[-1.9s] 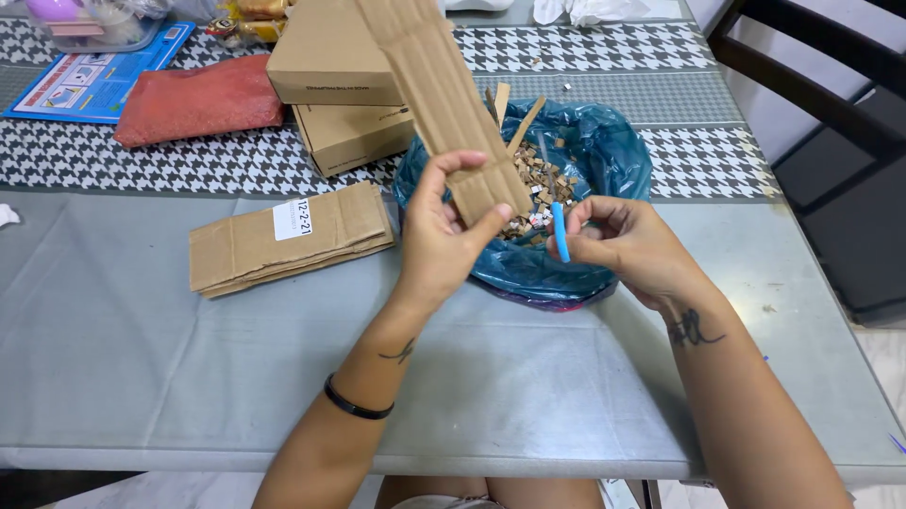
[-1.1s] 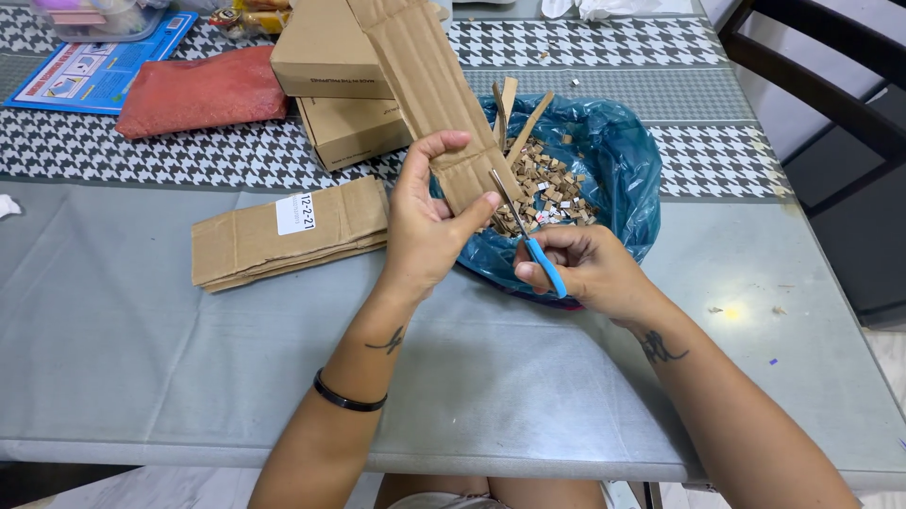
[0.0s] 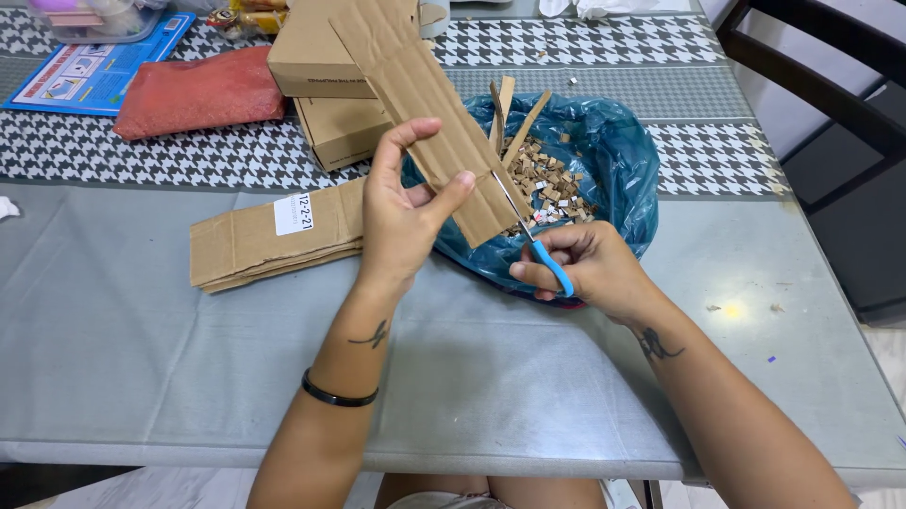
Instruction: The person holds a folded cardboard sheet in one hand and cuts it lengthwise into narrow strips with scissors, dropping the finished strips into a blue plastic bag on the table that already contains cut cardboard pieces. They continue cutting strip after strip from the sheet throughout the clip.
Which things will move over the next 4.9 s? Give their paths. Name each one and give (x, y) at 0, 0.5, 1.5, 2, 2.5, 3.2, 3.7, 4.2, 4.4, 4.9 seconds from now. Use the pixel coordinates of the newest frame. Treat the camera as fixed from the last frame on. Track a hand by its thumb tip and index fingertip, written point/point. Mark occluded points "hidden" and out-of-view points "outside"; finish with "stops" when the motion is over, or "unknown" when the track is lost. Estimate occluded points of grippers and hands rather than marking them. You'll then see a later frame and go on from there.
blue-handled scissors: (532, 242) (536, 238) (540, 237) (542, 234) (528, 245) (530, 240) (526, 252) (554, 256) (550, 254) (530, 253)
long creased cardboard sheet: (429, 120) (446, 130) (464, 144) (479, 157) (453, 175) (467, 183) (467, 197) (495, 209) (493, 204) (479, 213)
left hand: (470, 178)/(438, 126) (488, 196)/(456, 135) (501, 206)/(465, 124) (513, 218)/(484, 141) (470, 184)/(443, 132) (485, 195)/(460, 149) (478, 209)/(459, 158) (501, 209)/(479, 186) (503, 211)/(478, 188) (461, 177)/(435, 156)
right hand: (515, 272)/(519, 270) (513, 262)/(522, 265) (519, 267)/(513, 249) (522, 258)/(515, 247) (517, 275)/(512, 264) (517, 273)/(513, 265) (516, 282)/(516, 285) (524, 269)/(511, 240) (526, 270)/(515, 243) (518, 279)/(516, 266)

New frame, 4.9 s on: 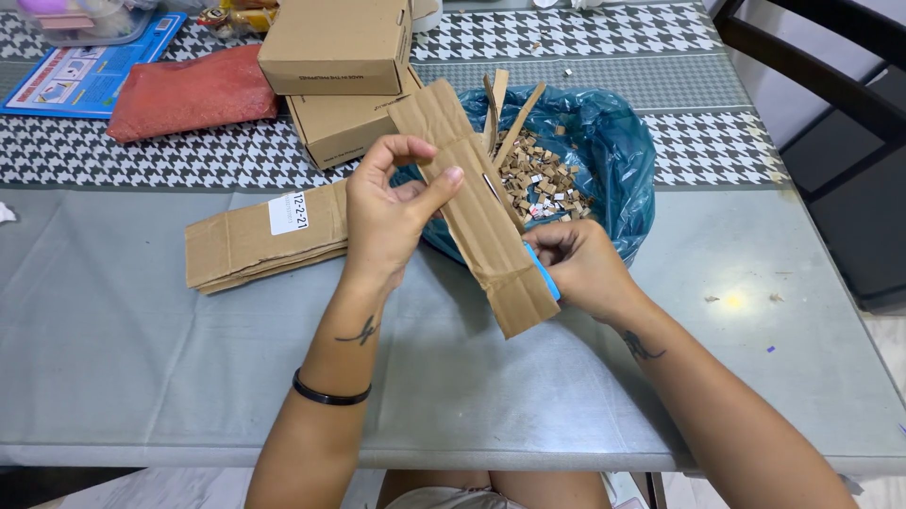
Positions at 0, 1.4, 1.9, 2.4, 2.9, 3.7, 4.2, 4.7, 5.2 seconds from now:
blue-handled scissors: (528, 249) (523, 247) (546, 267) (539, 241) (531, 235) (547, 226) (682, 151) (674, 155) (619, 172)
long creased cardboard sheet: (476, 209) (492, 250) (519, 278) (523, 306) (523, 299) (478, 288) (634, 126) (630, 131) (574, 147)
left hand: (456, 173)/(431, 152) (466, 181)/(435, 152) (487, 190)/(460, 173) (508, 210)/(485, 193) (496, 207)/(475, 192) (463, 189)/(442, 169) (549, 217)/(518, 196) (502, 174)/(485, 165) (552, 220)/(540, 201)
right hand: (517, 275)/(514, 263) (512, 265)/(519, 260) (512, 265)/(511, 255) (517, 261)/(518, 251) (517, 258)/(514, 254) (525, 241)/(513, 261) (630, 162)/(631, 153) (626, 160)/(628, 154) (572, 181)/(583, 172)

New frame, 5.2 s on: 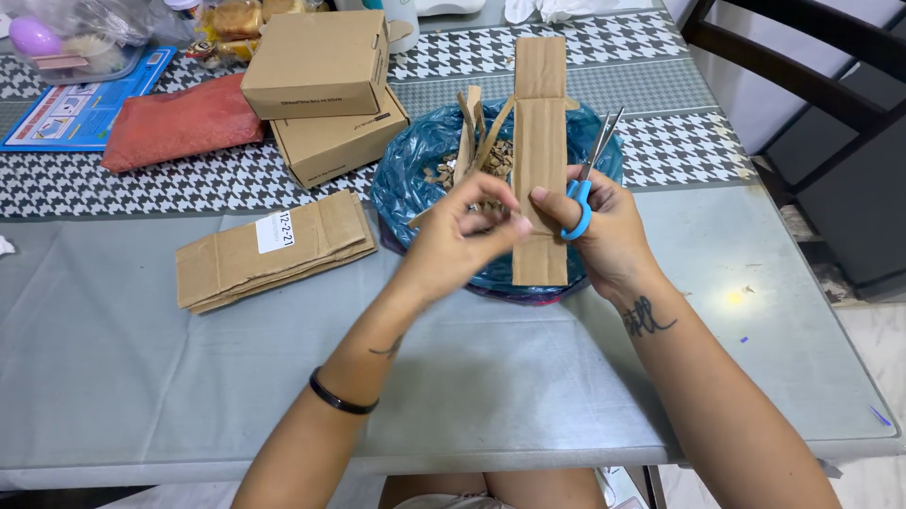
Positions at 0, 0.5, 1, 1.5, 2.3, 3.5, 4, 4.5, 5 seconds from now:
blue-handled scissors: (582, 181) (514, 237) (499, 252) (497, 252) (495, 246) (499, 254) (511, 257) (518, 274) (498, 260)
long creased cardboard sheet: (539, 160) (403, 125) (397, 119) (400, 118) (393, 129) (415, 156) (445, 177) (434, 174) (438, 185)
left hand: (521, 229)/(510, 212) (464, 212)/(430, 162) (460, 207)/(429, 155) (455, 207)/(423, 154) (448, 207)/(415, 152) (447, 211)/(427, 164) (472, 229)/(445, 159) (455, 205)/(425, 154) (447, 202)/(429, 175)
right hand: (539, 192)/(550, 182) (490, 262)/(521, 239) (479, 285)/(487, 283) (474, 285)/(494, 284) (486, 282)/(485, 271) (479, 284)/(489, 283) (486, 284)/(489, 235) (493, 286)/(487, 266) (484, 287)/(480, 272)

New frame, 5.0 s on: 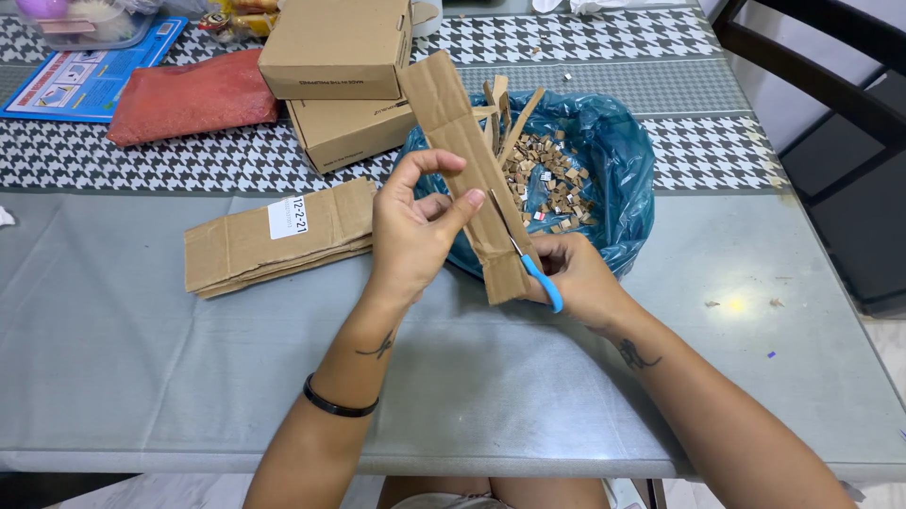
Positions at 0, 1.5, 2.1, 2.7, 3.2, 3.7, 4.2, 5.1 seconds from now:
blue-handled scissors: (524, 259) (524, 256) (527, 266) (512, 273) (518, 262) (527, 265) (532, 264) (530, 245)
long creased cardboard sheet: (470, 177) (487, 202) (493, 235) (481, 258) (498, 265) (519, 293) (513, 315) (514, 321)
long narrow cardboard strip: hidden hidden hidden hidden (526, 258) (537, 265) (554, 308) (565, 318)
left hand: (478, 196)/(461, 166) (488, 210)/(468, 190) (485, 201)/(437, 197) (458, 187)/(411, 187) (459, 182)/(422, 186) (487, 201)/(444, 196) (506, 221)/(466, 213) (506, 219)/(467, 214)
right hand: (508, 286)/(503, 269) (502, 280)/(496, 258) (498, 286)/(491, 266) (492, 291)/(487, 274) (499, 278)/(494, 268) (501, 283)/(493, 266) (497, 278)/(494, 264) (505, 261)/(502, 258)

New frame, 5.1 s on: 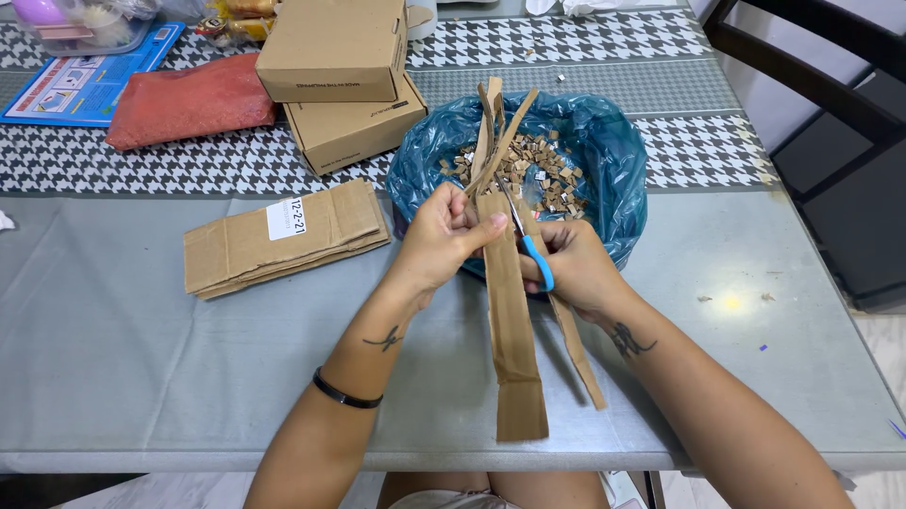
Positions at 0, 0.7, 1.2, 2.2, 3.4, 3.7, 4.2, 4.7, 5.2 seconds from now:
blue-handled scissors: (527, 242) (606, 185) (680, 164) (555, 211) (513, 246) (515, 247) (516, 250) (516, 247) (525, 247)
long creased cardboard sheet: (511, 317) (463, 334) (464, 387) (464, 169) (418, 106) (426, 104) (436, 105) (438, 104) (463, 126)
long narrow cardboard strip: (562, 314) (597, 270) (617, 249) (504, 115) stops
left hand: (503, 215)/(464, 211) (535, 244)/(534, 240) (591, 288)/(571, 283) (469, 160)/(460, 111) (470, 195)/(445, 125) (476, 204)/(450, 126) (483, 213)/(457, 132) (488, 211)/(463, 132) (482, 203)/(459, 132)
right hand: (502, 257)/(499, 254) (572, 184)/(570, 183) (654, 146)/(654, 161) (540, 236)/(558, 201) (500, 286)/(505, 275) (499, 284)/(511, 281) (497, 282)/(507, 280) (492, 272)/(509, 277) (494, 271)/(506, 269)

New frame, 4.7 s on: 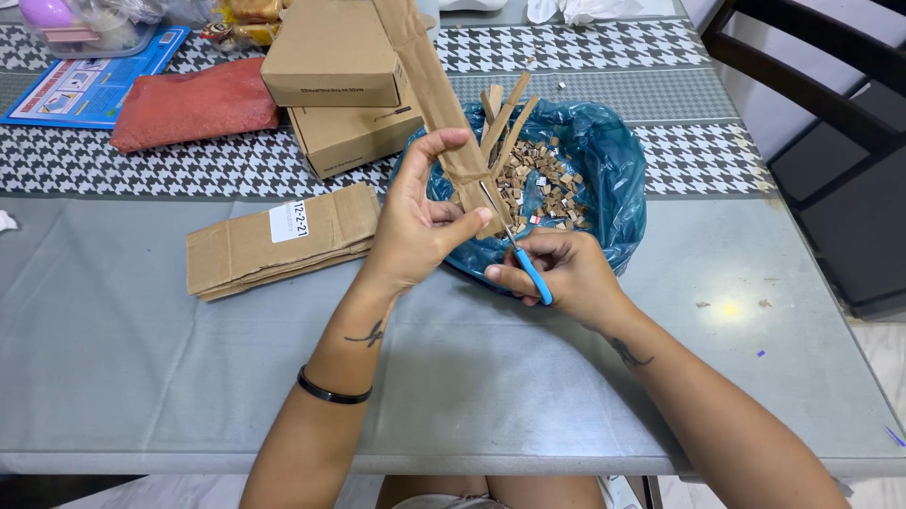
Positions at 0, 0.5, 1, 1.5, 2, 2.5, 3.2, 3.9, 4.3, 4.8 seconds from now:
blue-handled scissors: (517, 249) (525, 250) (526, 248) (527, 256) (526, 253) (525, 244) (531, 255) (524, 255) stops
long creased cardboard sheet: (440, 107) (465, 129) (458, 131) (477, 156) (472, 154) (482, 170) (484, 195) (480, 194) (490, 204) (486, 217)
left hand: (489, 213)/(464, 135) (483, 205)/(461, 135) (483, 201)/(454, 139) (493, 209)/(471, 154) (492, 206)/(468, 154) (496, 214)/(453, 178) (479, 193)/(447, 189) (476, 187)/(441, 180) (492, 201)/(447, 193) (481, 199)/(436, 191)
right hand: (493, 274)/(510, 279) (494, 273)/(507, 271) (500, 270)/(508, 269) (501, 282)/(495, 251) (503, 276)/(500, 253) (504, 268)/(498, 255) (511, 290)/(500, 267) (491, 278)/(492, 265) (491, 289)/(485, 256) (491, 284)/(492, 268)

